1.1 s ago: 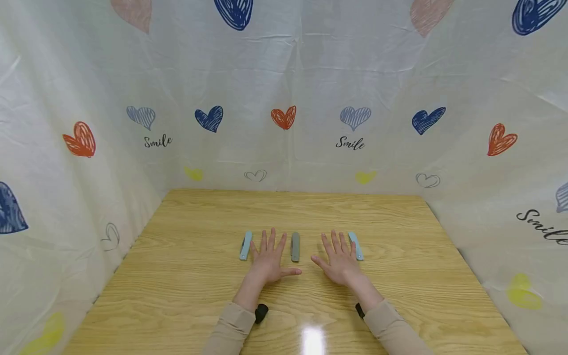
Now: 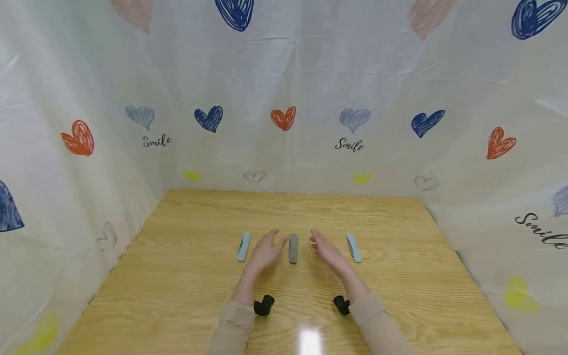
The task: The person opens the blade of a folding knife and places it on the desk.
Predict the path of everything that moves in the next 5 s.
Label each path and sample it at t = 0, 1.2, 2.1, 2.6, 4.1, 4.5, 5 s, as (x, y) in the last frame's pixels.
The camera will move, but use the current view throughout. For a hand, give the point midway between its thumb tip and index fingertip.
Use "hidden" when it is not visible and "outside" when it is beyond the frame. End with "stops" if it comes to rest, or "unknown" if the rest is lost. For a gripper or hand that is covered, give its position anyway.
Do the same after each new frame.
gray-green folding knife: (294, 248) (293, 249) (299, 250) (301, 252) (303, 256) (304, 256) (305, 250)
left hand: (280, 235) (285, 246) (294, 245) (296, 245) (291, 243) (287, 242) (283, 237)
right hand: (309, 232) (297, 244) (298, 241) (297, 241) (305, 239) (307, 238) (315, 236)

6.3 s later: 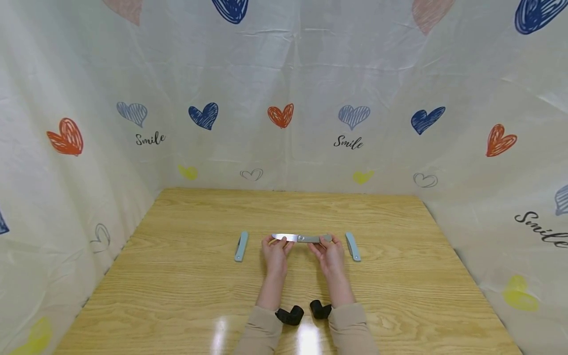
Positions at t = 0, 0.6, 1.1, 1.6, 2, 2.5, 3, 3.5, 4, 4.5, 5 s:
left hand: (277, 237) (275, 237) (276, 234) (277, 236) (278, 238) (278, 239) (278, 238) (276, 239) (257, 235) (229, 240) (228, 247)
right hand: (321, 237) (324, 237) (324, 233) (320, 234) (321, 236) (321, 238) (322, 238) (321, 238) (296, 238) (255, 245) (246, 249)

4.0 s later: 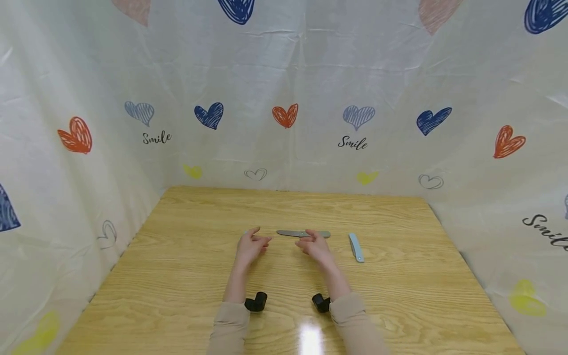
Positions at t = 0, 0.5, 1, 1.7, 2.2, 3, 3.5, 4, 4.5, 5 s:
light blue folding knife: (245, 246) (245, 246) (246, 246) (251, 248) (269, 248) (301, 255) (304, 257) stops
left hand: (261, 234) (233, 238) (231, 246) (240, 246) (261, 245) (295, 251) (301, 252) stops
right hand: (299, 238) (258, 244) (249, 248) (256, 245) (268, 243) (297, 246) (302, 246) stops

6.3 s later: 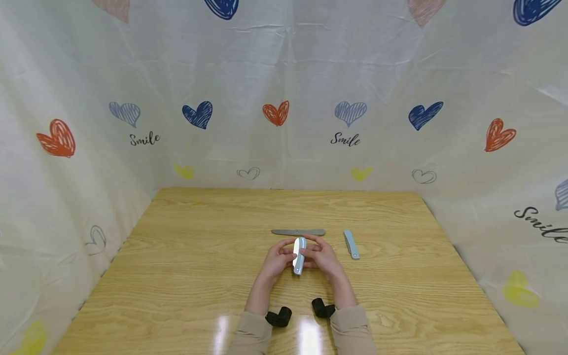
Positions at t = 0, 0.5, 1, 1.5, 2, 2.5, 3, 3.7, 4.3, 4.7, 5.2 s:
light blue folding knife: (300, 257) (300, 258) (302, 257) (303, 257) (304, 253) (304, 249) (304, 247) (304, 244) stops
left hand: (294, 250) (293, 248) (291, 247) (287, 246) (283, 243) (280, 242) (278, 243) (279, 245) (278, 245) (274, 244) (274, 244)
right hand: (299, 245) (300, 244) (303, 243) (306, 242) (310, 239) (315, 238) (319, 239) stops

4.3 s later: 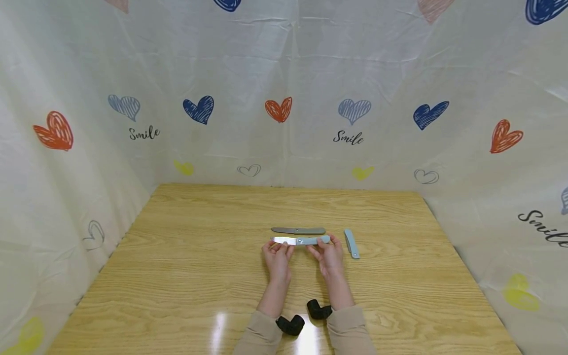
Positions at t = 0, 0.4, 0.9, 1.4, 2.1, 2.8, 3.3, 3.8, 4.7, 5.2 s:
light blue folding knife: (304, 242) (302, 240) (301, 240) (301, 241) (299, 242) (278, 239) stops
light blue folding knife: (351, 244) (351, 244) (351, 244) (351, 244) (351, 244) (351, 244) (351, 244) (353, 243) (352, 242) (333, 241)
left hand: (278, 243) (275, 242) (274, 242) (275, 243) (276, 246) (288, 243) (328, 239) (347, 242) (347, 239) (329, 236)
right hand: (321, 239) (320, 238) (320, 240) (320, 242) (320, 245) (323, 242) (358, 238) (361, 243) (351, 238) (333, 233)

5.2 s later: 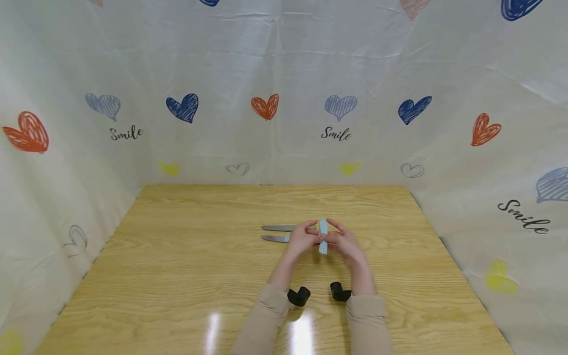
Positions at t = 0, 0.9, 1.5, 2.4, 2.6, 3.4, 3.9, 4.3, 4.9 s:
light blue folding knife: (323, 237) (295, 253) (292, 256) (292, 257) (292, 257) (293, 257) stops
left hand: (318, 232) (289, 245) (287, 248) (288, 248) (288, 247) (287, 247) stops
right hand: (323, 229) (290, 241) (288, 244) (288, 244) (289, 243) (291, 242) (292, 242) (293, 243) (296, 243)

